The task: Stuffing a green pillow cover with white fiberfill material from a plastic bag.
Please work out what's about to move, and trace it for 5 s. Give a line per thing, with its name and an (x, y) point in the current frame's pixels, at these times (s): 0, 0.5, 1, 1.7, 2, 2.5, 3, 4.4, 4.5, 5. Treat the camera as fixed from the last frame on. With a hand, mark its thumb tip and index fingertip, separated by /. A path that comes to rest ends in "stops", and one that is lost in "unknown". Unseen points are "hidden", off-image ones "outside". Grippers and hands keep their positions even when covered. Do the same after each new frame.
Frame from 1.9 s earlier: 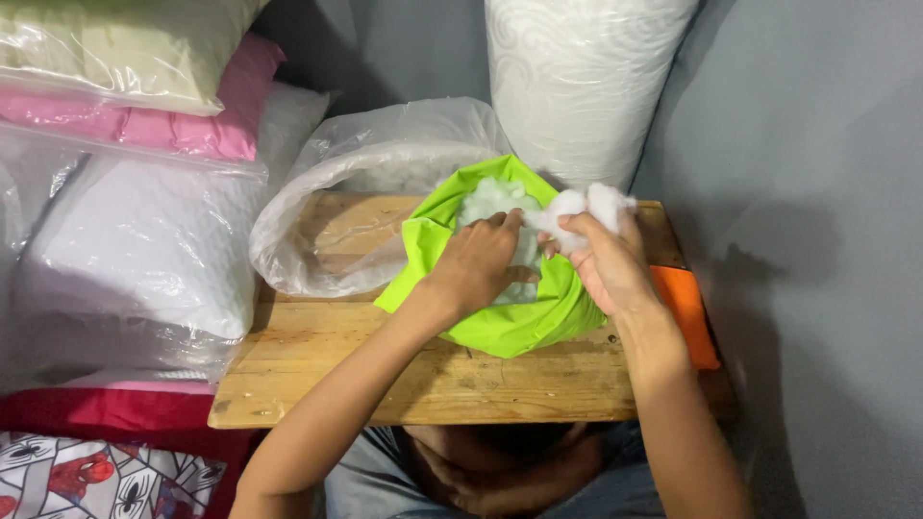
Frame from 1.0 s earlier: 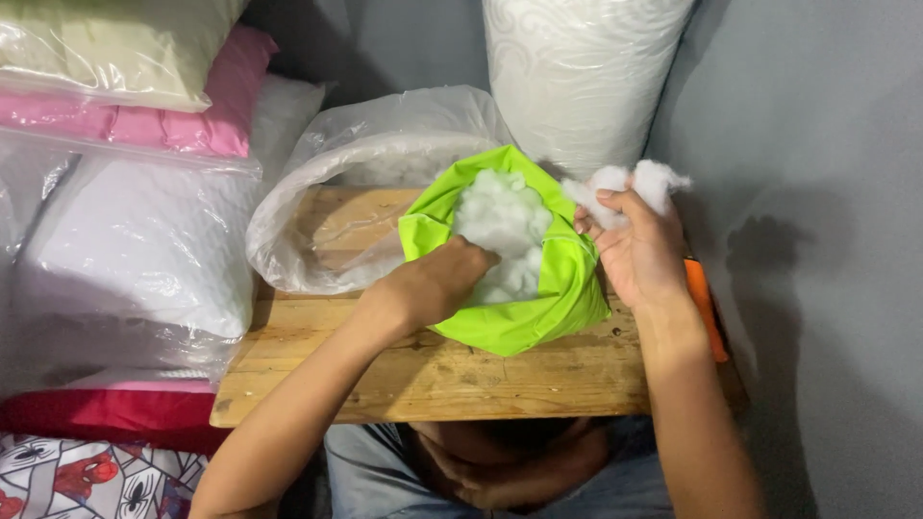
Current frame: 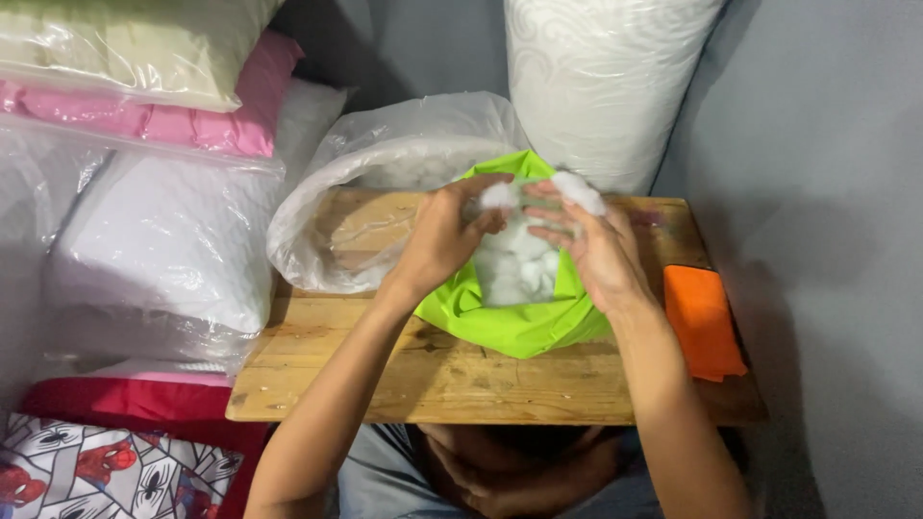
green pillow cover: (516, 267) (519, 264) (524, 267) (508, 272) (499, 270) (510, 277) (498, 259) (506, 261) (506, 261) (516, 257)
white fiberfill clump: (575, 192) (585, 196) (573, 197) (516, 175) (494, 141) (474, 155) (518, 121) (544, 224) hidden hidden
left hand: (507, 220)/(509, 182) (510, 222)/(511, 212) (514, 199)/(522, 174) (491, 183)/(432, 165) (456, 203)/(446, 189) (472, 238)/(475, 211) (442, 198)/(442, 179) (553, 251)/(528, 188) (547, 241)/(537, 196) (540, 279)/(547, 277)
right hand: (560, 197)/(539, 184) (571, 230)/(574, 177) (572, 188)/(564, 171) (516, 184)/(517, 160) (510, 201)/(509, 195) (486, 145)/(499, 127) (489, 134)/(505, 111) (543, 243)/(529, 218) (521, 268)/(523, 219) (630, 240)/(647, 216)

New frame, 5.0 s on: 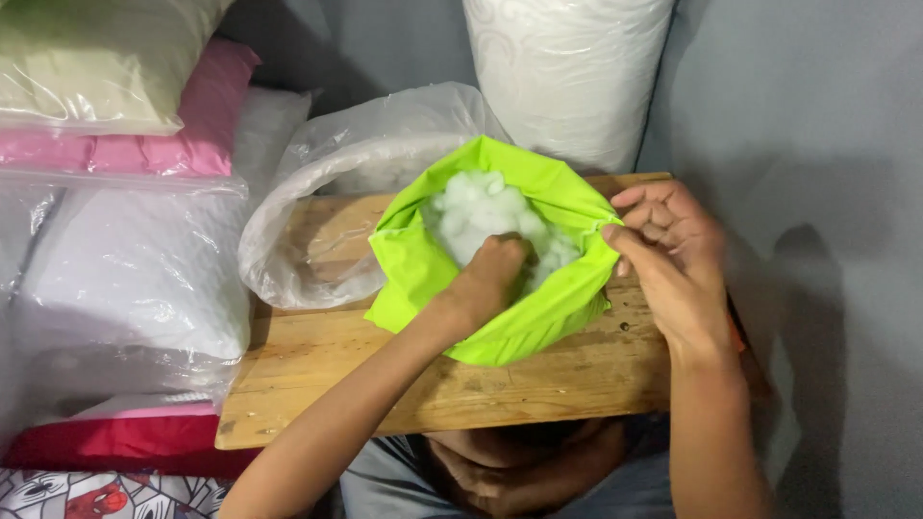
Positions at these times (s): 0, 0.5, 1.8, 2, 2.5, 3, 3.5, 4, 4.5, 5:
green pillow cover: (493, 252) (489, 264) (515, 269) (518, 278) (517, 278) (516, 280) (511, 276) (511, 274) (508, 276) (512, 298)
left hand: (523, 271)/(530, 268) (572, 281)/(573, 285) (538, 272)/(536, 198) (553, 268)/(551, 252) (565, 257)/(535, 228) (559, 278)/(547, 261) (553, 280)/(567, 255) (568, 309)/(567, 290) (528, 304)/(531, 282) (560, 287)/(528, 216)
right hand: (605, 227)/(620, 200) (592, 245)/(600, 222) (601, 246)/(607, 219) (598, 253)/(600, 226) (601, 259)/(606, 229) (611, 259)/(615, 228) (610, 260)/(613, 230) (599, 264)/(599, 232) (604, 267)/(608, 235) (597, 274)/(599, 240)

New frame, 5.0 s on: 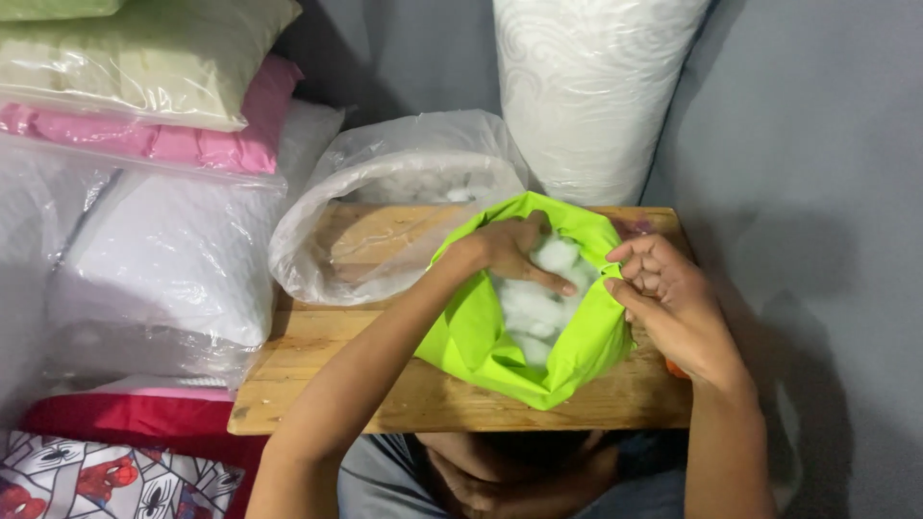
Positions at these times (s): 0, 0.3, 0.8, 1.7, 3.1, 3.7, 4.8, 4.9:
green pillow cover: (529, 303) (534, 314) (533, 309) (531, 281) (508, 293) (518, 304) (581, 298) (585, 296)
left hand: (576, 294)/(546, 231) (568, 336)/(556, 277) (553, 317)/(552, 292) (437, 267)/(415, 241) (486, 257)/(443, 226) (452, 216)/(447, 224) (548, 333)/(552, 330) (547, 334)/(552, 331)
right hand: (611, 284)/(614, 254) (615, 280)/(620, 252) (628, 297)/(630, 282) (650, 271)/(648, 256) (515, 292)/(523, 274) (497, 304)/(470, 264) (379, 171)/(354, 162) (378, 171)/(354, 161)

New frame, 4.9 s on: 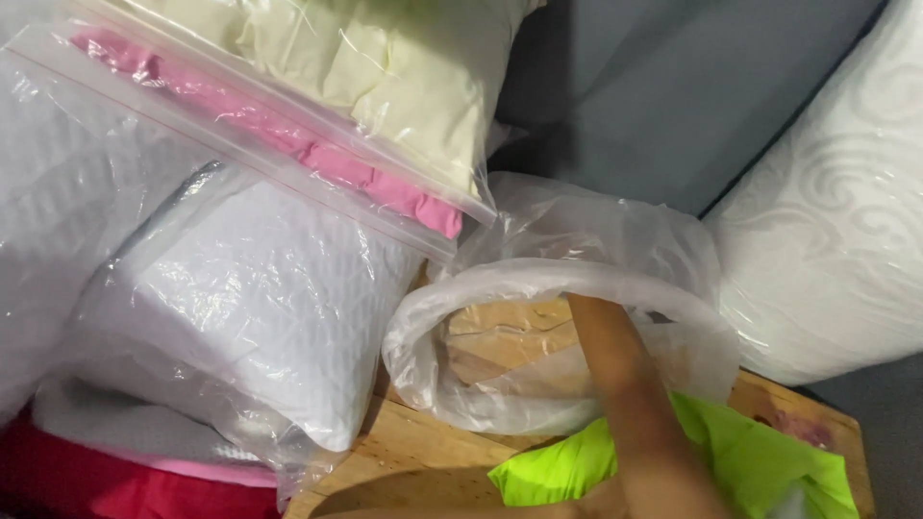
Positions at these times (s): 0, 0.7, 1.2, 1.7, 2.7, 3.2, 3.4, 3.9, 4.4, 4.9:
green pillow cover: (699, 464) (675, 494) (697, 515) outside outside outside outside outside (697, 498) outside
large handful of white fiberfill: hidden hidden (618, 270) (628, 309) (584, 442) (610, 490) stops
small white fiberfill tuft: hidden hidden hidden hidden (512, 341) (540, 320) (642, 396) outside (832, 510) hidden
left hand: (657, 512)/(661, 508) outside outside outside (543, 378)/(512, 368) (568, 356)/(560, 327) (664, 430)/(644, 370) (524, 423)/(519, 371) (605, 461)/(589, 403) outside/(685, 484)
right hand: (534, 234)/(504, 205) (589, 233)/(579, 197) (631, 226)/(662, 172) (633, 315)/(643, 231) (664, 476)/(655, 415) outside (699, 504)/(701, 432) outside outside outside

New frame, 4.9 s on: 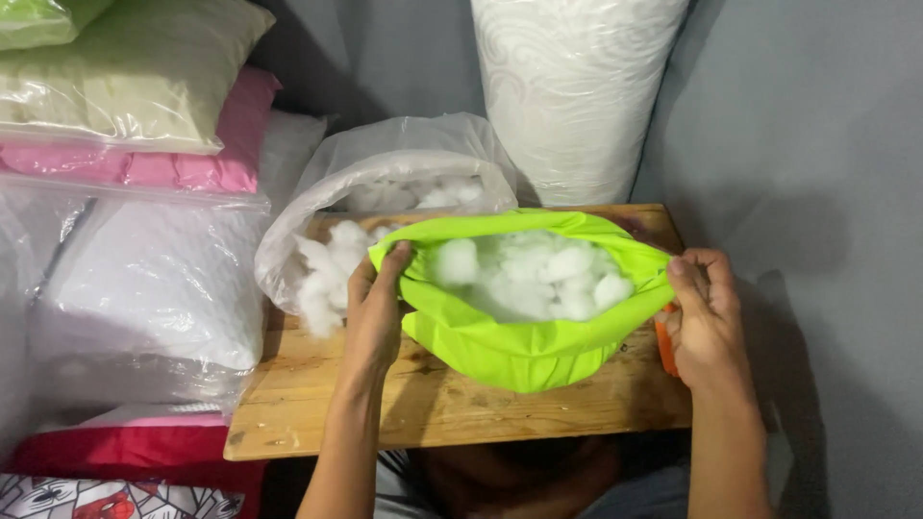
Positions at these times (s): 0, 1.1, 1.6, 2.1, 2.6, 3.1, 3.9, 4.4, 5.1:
green pillow cover: (522, 298) (505, 348) (503, 351) (501, 321) (497, 343) stops
left hand: (408, 246)/(405, 252) (399, 374)/(418, 372) (378, 362)/(419, 343) (437, 341)/(393, 314) (408, 373)/(390, 351) (401, 350)/(386, 346) (402, 354)/(388, 344) (403, 352)/(390, 338) (412, 361)/(398, 340)
right hand: (679, 263)/(682, 263) (601, 385)/(596, 340) (618, 354)/(590, 333) (552, 353)/(609, 323) (527, 375)/(520, 341) (543, 415)/(573, 423) (524, 384)/(485, 380) (493, 374)/(486, 392) (470, 347)/(452, 348)

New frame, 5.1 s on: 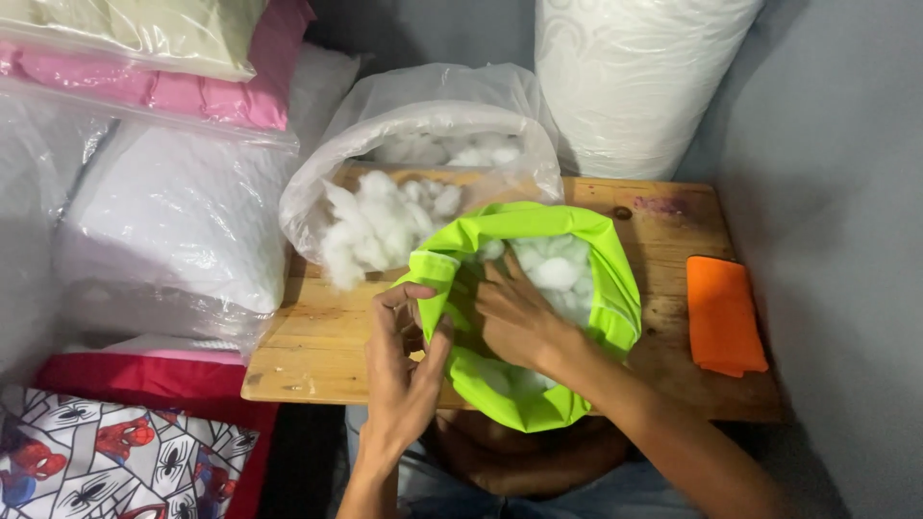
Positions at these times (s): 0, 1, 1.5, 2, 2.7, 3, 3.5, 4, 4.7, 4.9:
green pillow cover: (525, 313) (523, 311) (517, 310) (515, 303) (505, 300) stops
left hand: (443, 324)/(430, 300) (436, 319)/(413, 286) (501, 254)/(477, 220) (485, 200)/(478, 195) (476, 195)/(476, 185) stops
right hand: (499, 314)/(478, 313) (529, 302)/(524, 276) (534, 304)/(531, 265) (514, 269)/(486, 253) (540, 261)/(532, 257) (522, 253)/(516, 250) (517, 247)/(520, 252) (515, 258)/(519, 257) (532, 242)/(527, 239) (530, 255)/(525, 248)

